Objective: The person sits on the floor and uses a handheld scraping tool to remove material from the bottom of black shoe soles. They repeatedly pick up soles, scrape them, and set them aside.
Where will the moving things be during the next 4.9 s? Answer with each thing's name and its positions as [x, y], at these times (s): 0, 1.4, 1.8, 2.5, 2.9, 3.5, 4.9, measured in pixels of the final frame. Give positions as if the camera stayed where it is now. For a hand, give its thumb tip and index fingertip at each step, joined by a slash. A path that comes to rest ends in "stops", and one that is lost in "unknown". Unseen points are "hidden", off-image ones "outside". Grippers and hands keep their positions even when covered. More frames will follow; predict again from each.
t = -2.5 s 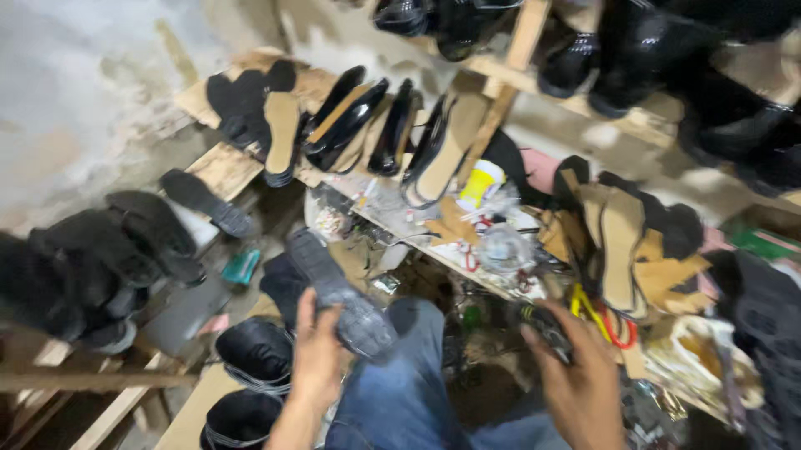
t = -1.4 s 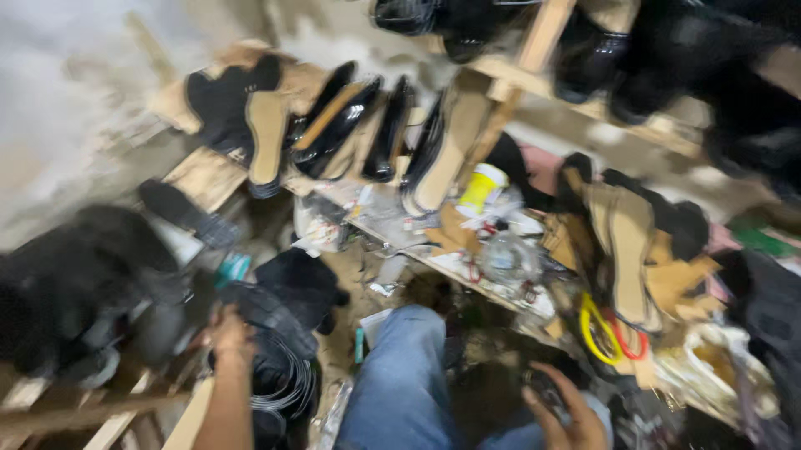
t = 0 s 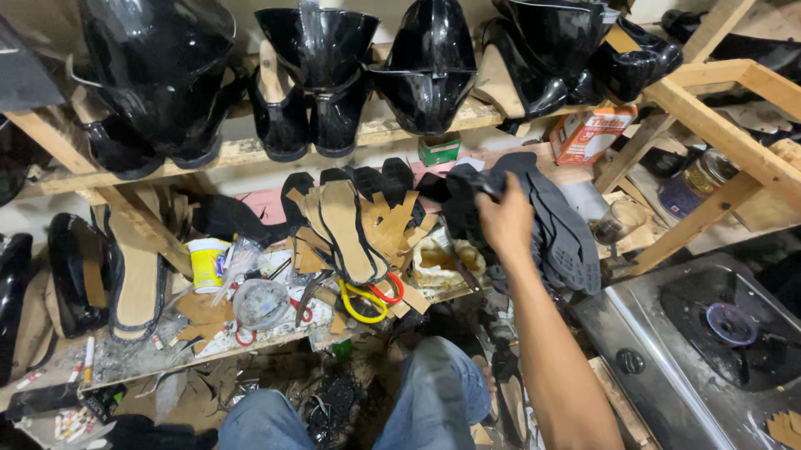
black and yellow hand tool: [486, 185] [258, 291] [266, 344] [262, 384] [276, 390] [310, 386] [280, 424]
black shoe sole: [503, 215] outside [267, 399] [297, 416] [282, 412] [237, 409] [170, 389]
left hand: [246, 418]/[239, 409] [223, 449]/[200, 426] [271, 400]/[236, 367] [295, 415]/[260, 360] [281, 420]/[230, 366] [223, 405]/[189, 372] [220, 402]/[139, 404]
right hand: [478, 189]/[508, 162] [260, 303]/[262, 281] [244, 365]/[248, 336] [249, 395]/[235, 356] [284, 408]/[256, 371] [293, 403]/[285, 375] [287, 443]/[257, 408]

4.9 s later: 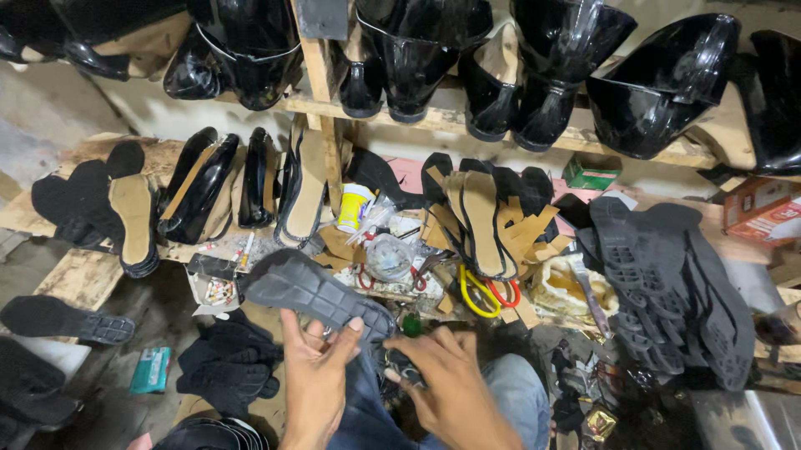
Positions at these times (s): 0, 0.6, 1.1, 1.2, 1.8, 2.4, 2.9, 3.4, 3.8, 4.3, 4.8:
black and yellow hand tool: [402, 366] [466, 335] [427, 349] [436, 337] [416, 329] [421, 348] [447, 337] [436, 344] [414, 339] [405, 346] [420, 305]
black shoe sole: [319, 297] [375, 305] [401, 378] [390, 362] [380, 339] [384, 355] [339, 323] [312, 309] [352, 312] [388, 334] [403, 346]
left hand: [355, 325]/[291, 299] [367, 338]/[319, 276] [401, 357]/[395, 314] [391, 351]/[383, 311] [371, 325]/[368, 302] [379, 372]/[345, 311] [352, 349]/[302, 306] [339, 342]/[285, 290] [327, 337]/[338, 297] [337, 342]/[368, 318] [370, 361]/[388, 337]
right hand: [401, 385]/[389, 344] [451, 343]/[465, 314] [441, 369]/[425, 319] [452, 362]/[438, 309] [401, 361]/[421, 307] [428, 366]/[410, 326] [429, 349]/[429, 315] [427, 363]/[419, 321] [407, 349]/[407, 315] [419, 367]/[399, 318] [440, 331]/[418, 279]

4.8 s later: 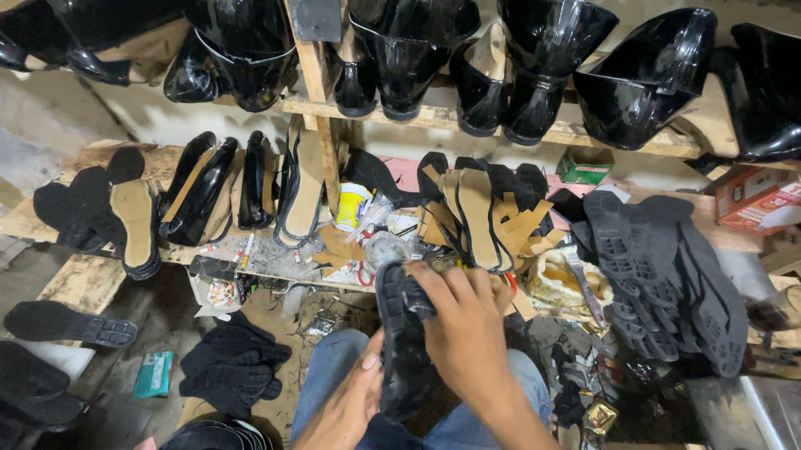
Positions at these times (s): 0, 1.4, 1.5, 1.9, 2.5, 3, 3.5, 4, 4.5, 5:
black and yellow hand tool: [417, 295] [406, 360] [384, 380] [426, 352] [420, 346] [437, 323] [447, 325] [434, 338] [587, 260] [655, 229]
black shoe sole: [403, 340] [314, 304] [326, 307] [316, 312] [336, 311] [410, 347] [178, 362] [170, 442] hidden hidden
left hand: [370, 354]/[388, 332] [314, 333]/[301, 282] [317, 323]/[309, 273] [333, 334]/[302, 282] [353, 330]/[347, 304] [406, 368]/[390, 317] [160, 370]/[136, 369] [172, 413]/[145, 415] [217, 352]/[195, 357] [270, 343]/[251, 332]
right hand: [437, 321]/[415, 270] [403, 376]/[407, 328] [391, 401]/[383, 349] [413, 358]/[423, 327] [402, 357]/[413, 326] [423, 329]/[439, 297] [432, 334]/[439, 301] [422, 345]/[423, 312] [564, 264]/[594, 235] [634, 224]/[671, 213]

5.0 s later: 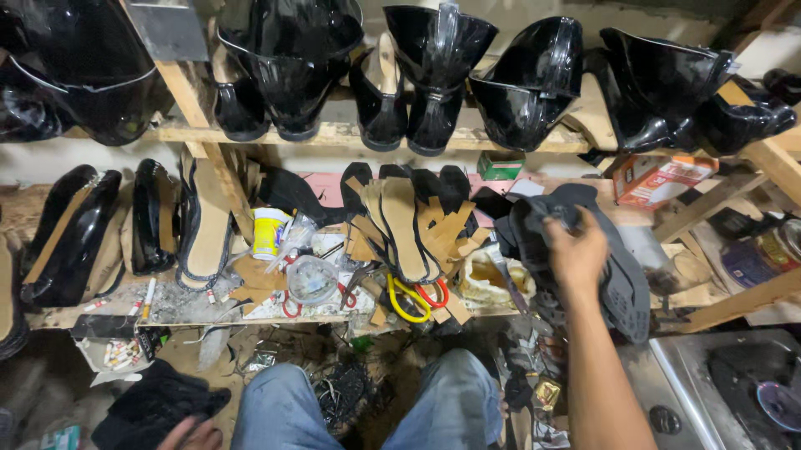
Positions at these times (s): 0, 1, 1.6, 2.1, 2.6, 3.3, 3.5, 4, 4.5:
black and yellow hand tool: [563, 220] [310, 276] [319, 276] [302, 349] [326, 318] [301, 381] [303, 363] [354, 340] [330, 373]
black shoe sole: [547, 247] [207, 410] [277, 381] [302, 379] [310, 387] [311, 392] [310, 395] [276, 344] [261, 352]
left hand: [188, 401]/[164, 392] [232, 419]/[206, 384] [281, 378]/[258, 337] [304, 378]/[269, 310] [313, 394]/[287, 320] [314, 395]/[291, 328] [312, 397]/[283, 329] [305, 365]/[286, 327] [278, 371]/[274, 344]
right hand: [545, 218]/[575, 204] [316, 288]/[306, 266] [319, 285]/[319, 262] [291, 354]/[283, 322] [307, 325]/[310, 291] [314, 391]/[283, 348] [316, 376]/[293, 336] [343, 346]/[357, 318] [336, 386]/[310, 353]

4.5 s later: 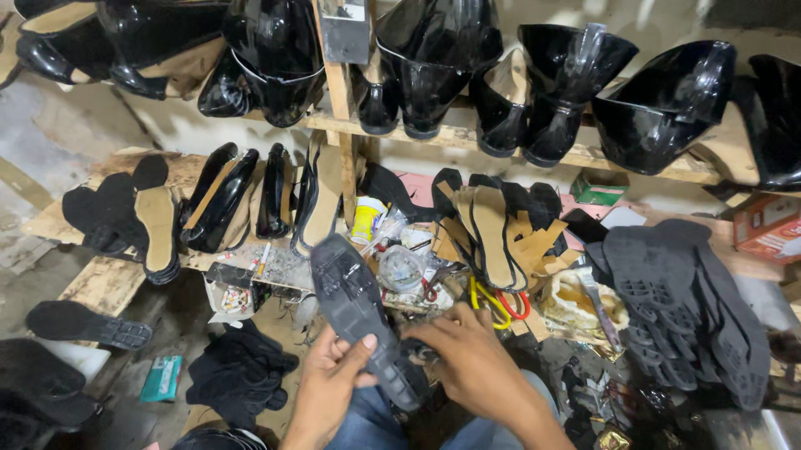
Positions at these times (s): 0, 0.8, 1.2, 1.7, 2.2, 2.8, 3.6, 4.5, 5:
black and yellow hand tool: [421, 350] [414, 348] [421, 357] [480, 340] [437, 353] [434, 340] [435, 366] [430, 347] [413, 327]
black shoe sole: [363, 319] [342, 300] [321, 296] [380, 306] [400, 355] [376, 340] [355, 340] [412, 371] [418, 375]
left hand: [371, 340]/[368, 316] [365, 331]/[351, 298] [353, 322]/[332, 298] [357, 348]/[310, 290] [390, 343]/[382, 312] [357, 321]/[347, 296] [357, 343]/[310, 305] [366, 351]/[393, 326] [369, 355]/[394, 338]
right hand: [423, 363]/[406, 328] [440, 371]/[409, 327] [401, 368]/[407, 341] [465, 345]/[473, 320] [458, 377]/[432, 324] [418, 366]/[432, 314] [450, 380]/[426, 342] [421, 362]/[419, 324] [436, 350]/[410, 309]

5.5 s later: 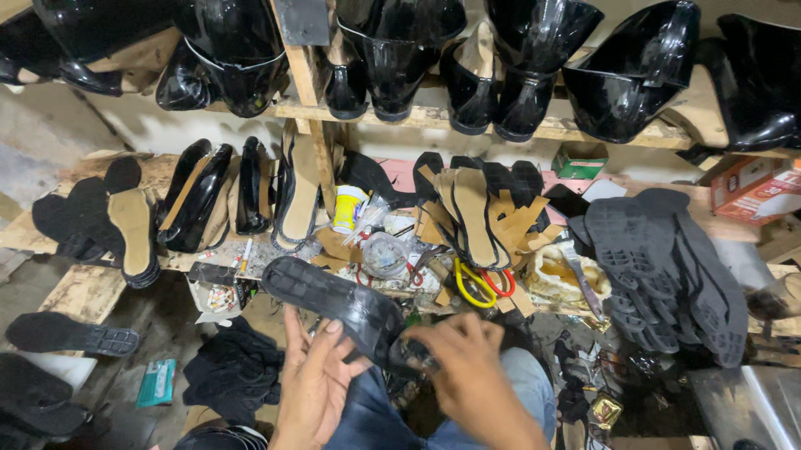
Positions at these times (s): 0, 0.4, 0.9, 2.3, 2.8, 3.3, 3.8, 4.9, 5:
black and yellow hand tool: [414, 355] [415, 329] [387, 350] [420, 334] [385, 343] [418, 333] [401, 340] [609, 249] [612, 245]
black shoe sole: [335, 304] [351, 309] [346, 303] [355, 316] [386, 322] [227, 381] [184, 436] hidden hidden
left hand: [330, 328]/[298, 293] [351, 331]/[330, 292] [337, 322]/[330, 290] [399, 367]/[370, 311] [386, 384]/[381, 341] [259, 403]/[202, 391] [174, 414]/[157, 405] [216, 375]/[225, 380] [208, 371]/[224, 370]
right hand: [432, 370]/[405, 331] [403, 345]/[406, 307] [415, 366]/[393, 327] [404, 336]/[419, 310] [418, 354]/[376, 320] [410, 348]/[407, 311] [399, 356]/[393, 319] [601, 251]/[643, 217] [601, 255]/[644, 220]

